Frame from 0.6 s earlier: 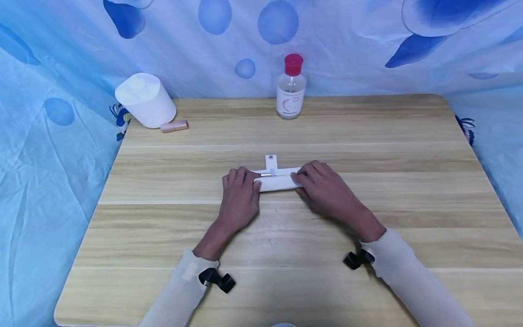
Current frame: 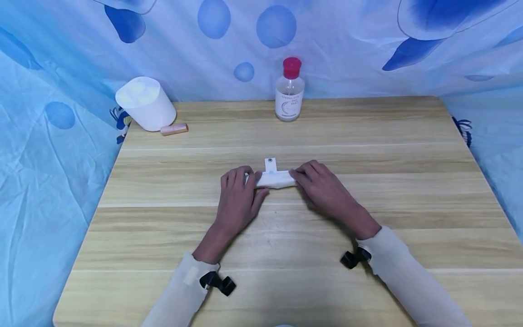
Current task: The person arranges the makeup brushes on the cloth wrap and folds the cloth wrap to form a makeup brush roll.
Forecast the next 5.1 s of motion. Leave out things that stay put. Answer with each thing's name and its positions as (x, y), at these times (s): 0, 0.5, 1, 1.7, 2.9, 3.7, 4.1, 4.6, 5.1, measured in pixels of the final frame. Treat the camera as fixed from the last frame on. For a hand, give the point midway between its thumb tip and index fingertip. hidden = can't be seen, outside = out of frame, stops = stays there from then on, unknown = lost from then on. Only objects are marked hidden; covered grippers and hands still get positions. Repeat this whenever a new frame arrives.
left hand: (258, 181) (253, 178) (253, 181) (254, 185) (257, 188) (259, 194) (258, 193) (258, 192) (263, 187)
right hand: (291, 178) (290, 174) (291, 177) (290, 183) (295, 186) (282, 190) (277, 179) stops

